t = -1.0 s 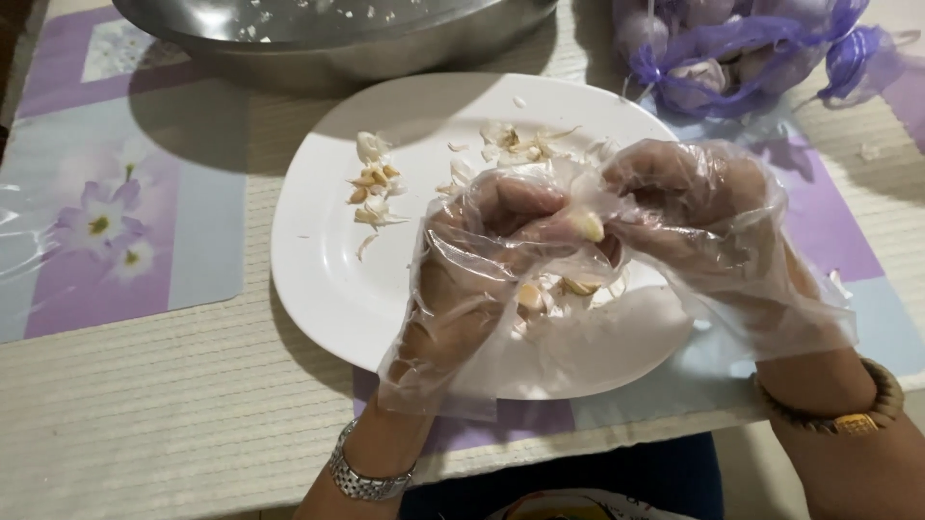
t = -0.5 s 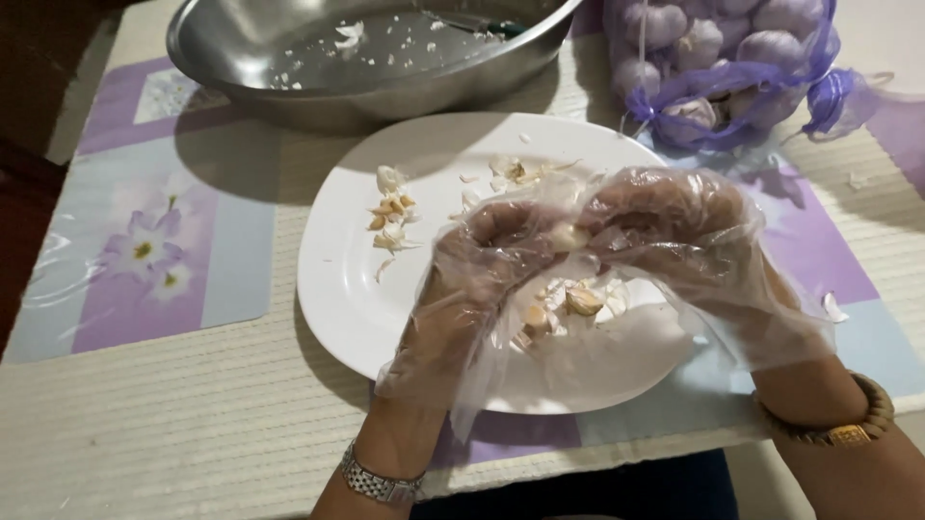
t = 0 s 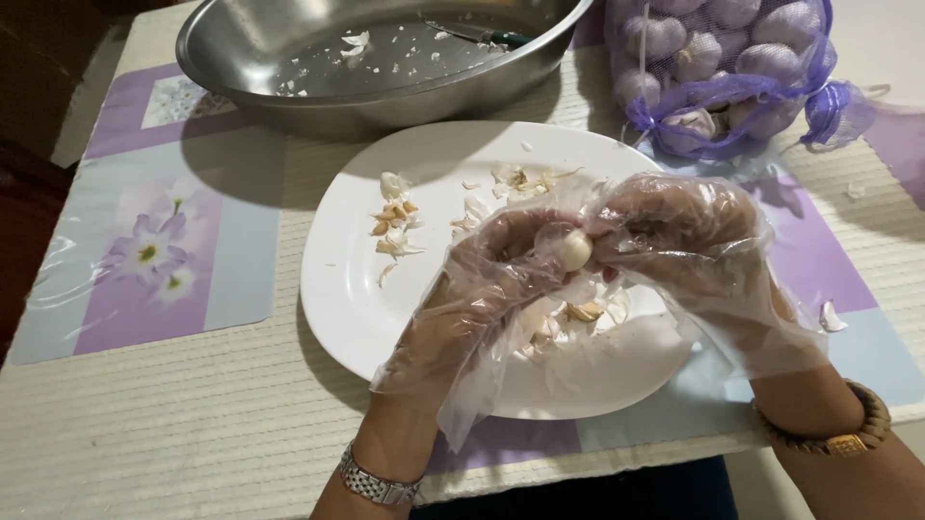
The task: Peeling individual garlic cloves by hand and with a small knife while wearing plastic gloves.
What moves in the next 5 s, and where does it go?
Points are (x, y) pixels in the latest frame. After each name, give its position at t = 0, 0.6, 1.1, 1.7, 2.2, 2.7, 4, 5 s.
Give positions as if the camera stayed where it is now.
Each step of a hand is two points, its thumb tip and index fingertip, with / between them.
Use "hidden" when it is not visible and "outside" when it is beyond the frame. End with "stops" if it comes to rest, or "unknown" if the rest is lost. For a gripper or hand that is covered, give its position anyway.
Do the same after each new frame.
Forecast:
small green-handled knife: hidden hidden (622, 259) (622, 259) (592, 224) (557, 186) (509, 222) (525, 223)
garlic clove with tan skin: (584, 309) (584, 309) (584, 309) (584, 309) hidden hidden (495, 274) (480, 237)
left hand: (542, 279)/(563, 217) (550, 265)/(542, 216) (477, 235)/(487, 216) (412, 233)/(435, 209) (496, 370)/(543, 300) (426, 239)/(507, 234) (440, 297)/(485, 264) (481, 232)/(484, 231)
right hand: (615, 259)/(622, 205) (604, 271)/(584, 220) outside (744, 159)/(731, 142) (666, 286)/(637, 279) (584, 211)/(560, 203) (586, 292)/(534, 228) (595, 284)/(587, 222)

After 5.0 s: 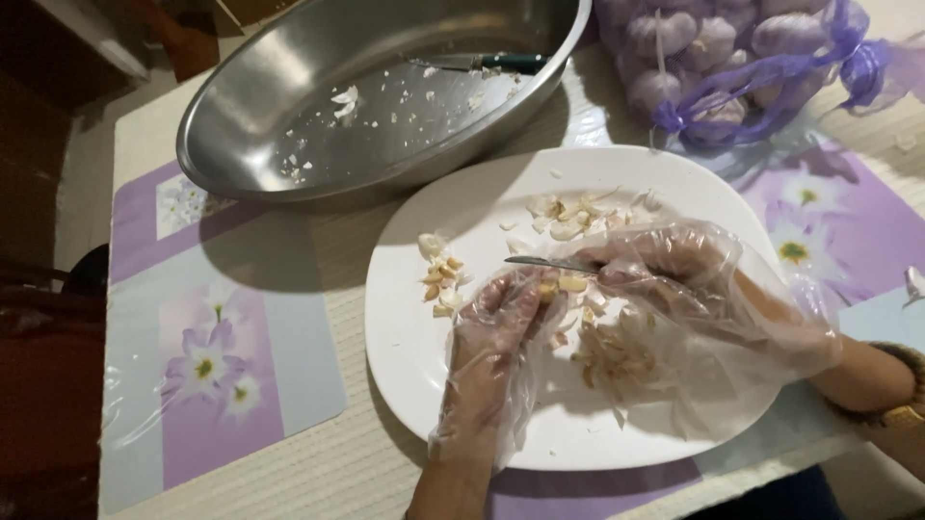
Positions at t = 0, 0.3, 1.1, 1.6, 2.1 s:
small green-handled knife: (593, 269) (589, 268) (578, 304) (573, 323) (576, 297)
left hand: (553, 291)/(548, 282) (541, 295)/(533, 286) (540, 317)/(546, 302) (496, 336)/(512, 272) (518, 326)/(531, 282)
right hand: (675, 311)/(648, 247) (800, 353)/(646, 268) (616, 341)/(566, 266) (687, 353)/(583, 269) (663, 344)/(612, 300)

